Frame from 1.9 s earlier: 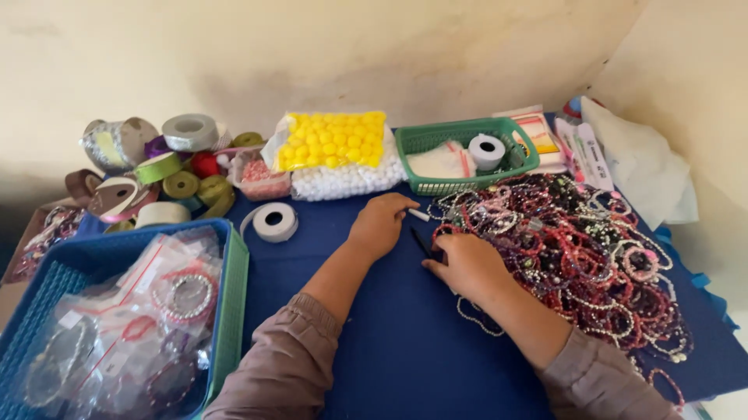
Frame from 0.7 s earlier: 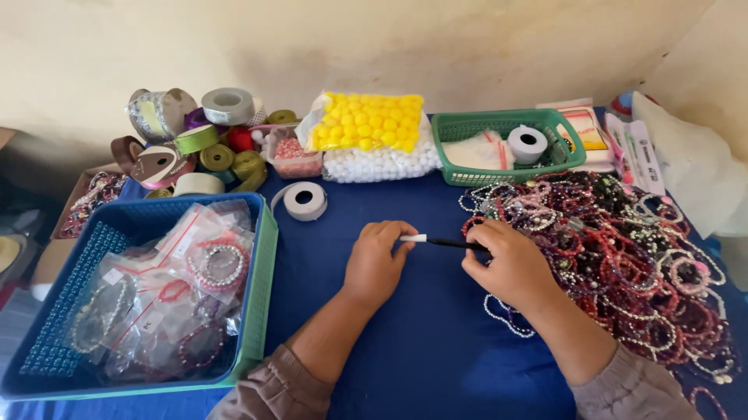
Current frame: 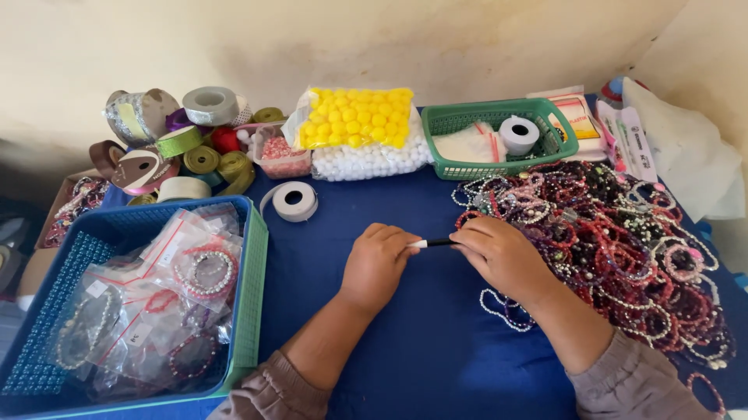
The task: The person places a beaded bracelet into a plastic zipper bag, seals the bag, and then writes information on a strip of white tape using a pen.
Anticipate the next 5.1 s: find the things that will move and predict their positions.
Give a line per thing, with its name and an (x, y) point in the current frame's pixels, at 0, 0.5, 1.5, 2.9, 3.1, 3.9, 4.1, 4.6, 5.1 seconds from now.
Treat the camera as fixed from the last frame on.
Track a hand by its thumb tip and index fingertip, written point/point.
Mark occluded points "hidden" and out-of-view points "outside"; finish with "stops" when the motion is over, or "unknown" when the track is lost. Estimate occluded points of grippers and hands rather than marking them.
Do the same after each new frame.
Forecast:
black pen: (446, 241) (446, 243) (425, 237) hidden (369, 186) stops
white pen cap: (417, 244) (418, 246) hidden hidden hidden (332, 188) stops
left hand: (416, 251)/(416, 241) (418, 253)/(418, 242) (407, 253)/(425, 226) (342, 209)/(316, 190) (368, 216)/(351, 191) (470, 157)/(479, 153) (481, 162)/(488, 152) (484, 166)/(480, 152) (483, 151)/(479, 150)
right hand: (457, 251)/(454, 238) (452, 252)/(450, 240) (430, 242)/(427, 232) (363, 208)/(360, 205) (376, 229)/(379, 218) (515, 155)/(515, 149) (508, 157)/(506, 148) (506, 172)/(508, 153) (506, 153)/(511, 144)

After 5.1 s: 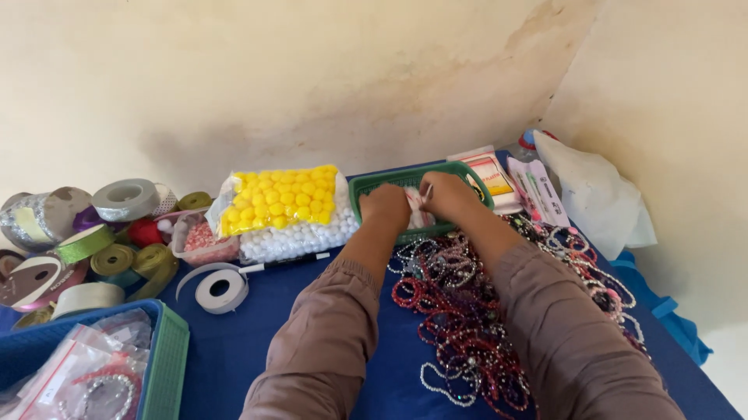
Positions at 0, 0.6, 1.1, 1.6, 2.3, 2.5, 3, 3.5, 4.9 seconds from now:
small clear zipper bag: (417, 208) (393, 212) (329, 324) (331, 354) (328, 348) (327, 349) (327, 347) (328, 352) (335, 360)
left hand: (401, 206)/(398, 204) (381, 192)/(383, 191) (308, 309)/(308, 292) (343, 382)/(323, 321) (343, 377)/(322, 315) (343, 375)/(321, 313) (345, 378)/(322, 312) (346, 377)/(325, 314) (356, 396)/(330, 319)
right hand: (422, 205)/(425, 196) (408, 203)/(404, 192) (350, 302)/(345, 293) (347, 340)/(342, 328) (353, 325)/(347, 322) (354, 328)/(348, 321) (357, 324)/(352, 323) (349, 338)/(340, 329) (346, 338)/(341, 323)

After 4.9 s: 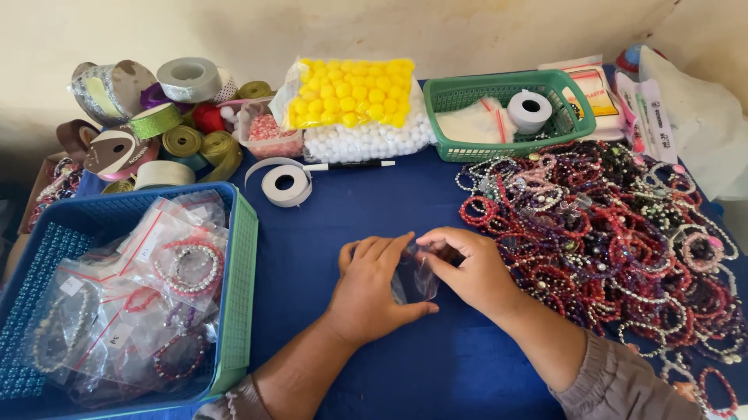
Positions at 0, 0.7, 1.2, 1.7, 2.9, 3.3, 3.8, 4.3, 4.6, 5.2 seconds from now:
small clear zipper bag: (413, 275) (417, 278) (401, 260) (398, 261) (413, 257) (385, 258) stops
pink beaded bracelet: hidden hidden hidden hidden hidden hidden (529, 185) (533, 182) (543, 173) (502, 159)
left hand: (432, 312)/(411, 236) (431, 310)/(414, 248) (423, 278)/(397, 233) (416, 282)/(407, 230) (420, 270)/(421, 230) (478, 226)/(483, 215) (529, 193)/(524, 182) (525, 185)/(517, 178) (543, 159)/(534, 159) (495, 139)/(503, 143)
right hand: (422, 258)/(420, 242) (431, 253)/(425, 245) (421, 273)/(417, 262) (420, 269)/(415, 259) (431, 245)/(446, 241) (509, 193)/(516, 186) (549, 188)/(545, 174) (545, 191)/(542, 178) (550, 164)/(554, 159) (529, 149)/(519, 142)

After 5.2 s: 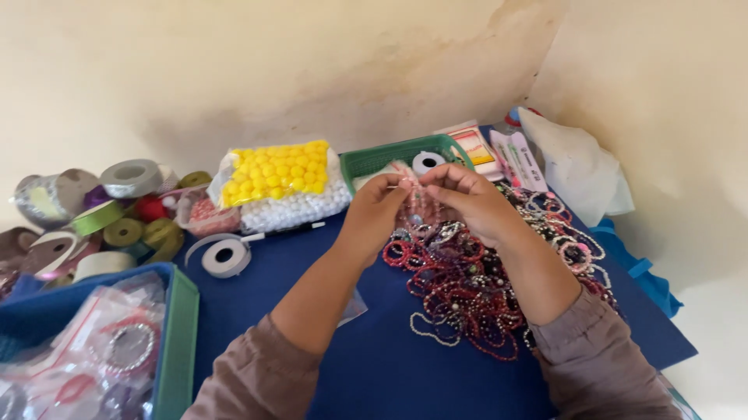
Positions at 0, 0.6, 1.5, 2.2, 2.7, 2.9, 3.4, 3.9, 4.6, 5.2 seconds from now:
pink beaded bracelet: (415, 198) (325, 281) (330, 301) (332, 299) (331, 303) (333, 304) (328, 314) (333, 293) (330, 303) (339, 285)
left hand: (406, 183)/(414, 186) (314, 264)/(317, 248) (319, 308)/(322, 286) (327, 307)/(327, 294) (330, 305)/(332, 301) (329, 297)/(328, 303) (334, 302)/(333, 297) (325, 298)/(322, 291) (328, 302)/(329, 287) (313, 297)/(312, 281)
right hand: (433, 188)/(425, 184) (352, 254)/(343, 248) (352, 304)/(340, 293) (354, 289)/(348, 286) (346, 309)/(345, 293) (349, 300)/(344, 294) (348, 304)/(340, 293) (373, 261)/(369, 256) (353, 292)/(347, 284) (385, 255)/(380, 251)

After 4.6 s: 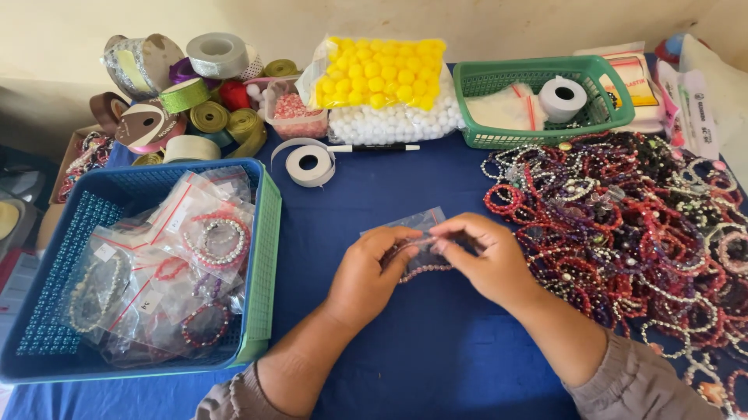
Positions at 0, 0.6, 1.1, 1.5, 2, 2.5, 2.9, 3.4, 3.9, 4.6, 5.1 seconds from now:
small clear zipper bag: (410, 237) (410, 237) (410, 237) (404, 246) (399, 230) (405, 233) (412, 227) (419, 251) (418, 253) (422, 254) (421, 258)
pink beaded bracelet: (423, 257) (434, 238) (437, 250) (416, 256) (423, 250) (432, 253) (432, 253) (432, 253) (432, 253) (432, 253) hidden
left hand: (413, 252)/(416, 236) (397, 243)/(398, 226) (397, 250)/(397, 240) (383, 245)/(389, 218) (363, 239)/(380, 212) (373, 238)/(389, 219) (408, 256)/(407, 206) (433, 284)/(425, 209) (434, 282)/(423, 217) (434, 284)/(425, 218) (438, 283)/(430, 226)
right hand: (438, 246)/(433, 235) (481, 210)/(475, 205) (472, 234)/(468, 222) (426, 271)/(422, 243) (437, 256)/(441, 245) (439, 244)/(436, 233) (448, 230)/(445, 225) (443, 238)/(437, 234) (444, 236)/(437, 232) (440, 250)/(438, 247) (428, 257)/(435, 247)

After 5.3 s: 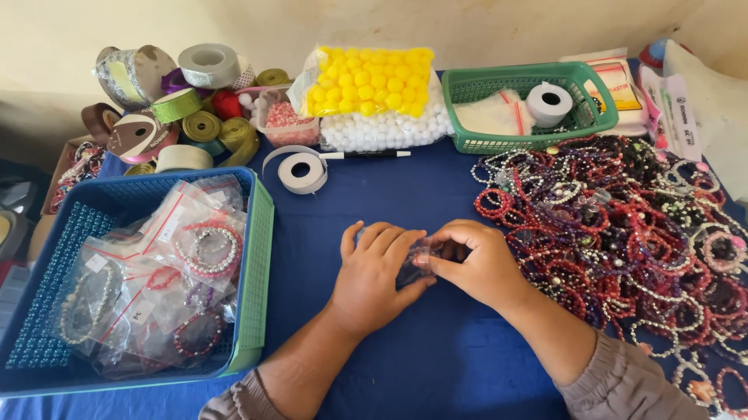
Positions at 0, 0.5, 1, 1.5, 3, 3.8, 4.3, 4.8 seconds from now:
small clear zipper bag: (413, 262) (413, 254) (402, 249) (402, 252) (420, 265) (415, 299) (414, 305) (422, 290)
pink beaded bracelet: hidden hidden (439, 253) (434, 254) (448, 248) (431, 273) (428, 279) (421, 273)
left hand: (431, 283)/(421, 233) (425, 273)/(414, 233) (415, 266)/(398, 224) (417, 274)/(397, 227) (437, 288)/(422, 237) (420, 262)/(428, 237) (416, 264)/(417, 258) (414, 257)/(412, 250)
right hand: (419, 261)/(428, 248) (431, 253)/(435, 236) (448, 285)/(436, 221) (444, 264)/(445, 252) (469, 235)/(457, 234) (443, 259)/(433, 253) (441, 267)/(438, 260) (440, 255)/(428, 242)

